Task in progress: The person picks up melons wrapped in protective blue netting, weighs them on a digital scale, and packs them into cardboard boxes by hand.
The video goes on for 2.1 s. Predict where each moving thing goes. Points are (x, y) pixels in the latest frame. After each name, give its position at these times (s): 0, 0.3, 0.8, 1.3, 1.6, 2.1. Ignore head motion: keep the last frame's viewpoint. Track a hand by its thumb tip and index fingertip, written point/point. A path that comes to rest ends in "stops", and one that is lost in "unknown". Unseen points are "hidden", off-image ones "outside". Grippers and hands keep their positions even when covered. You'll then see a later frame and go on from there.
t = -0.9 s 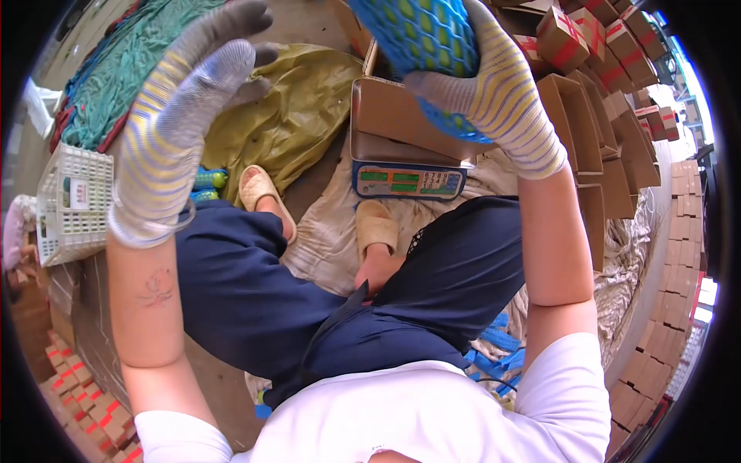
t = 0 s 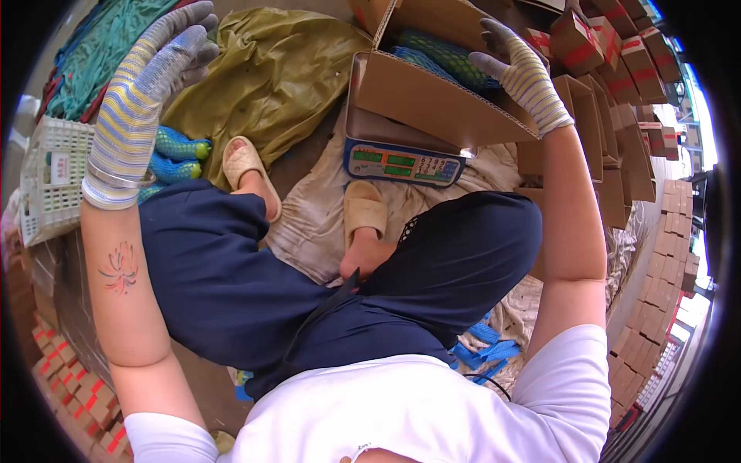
green melon in blue netting: (447, 59) (447, 59) (431, 46) (469, 68) (533, 52) (625, 112)
green melon in blue netting: (176, 145) (176, 145) (176, 145) (176, 145) (179, 137) (208, 56)
left hand: (186, 32)/(206, 13) (180, 33)/(199, 14) (86, 44)/(123, 13) (169, 156)/(165, 161) (184, 131)/(168, 155) (207, 86)/(191, 62)
right hand: (472, 58)/(483, 20) (466, 59)/(474, 26) (447, 87)/(447, 66) (467, 78)/(468, 66) (548, 75)/(538, 54) (636, 129)/(634, 98)

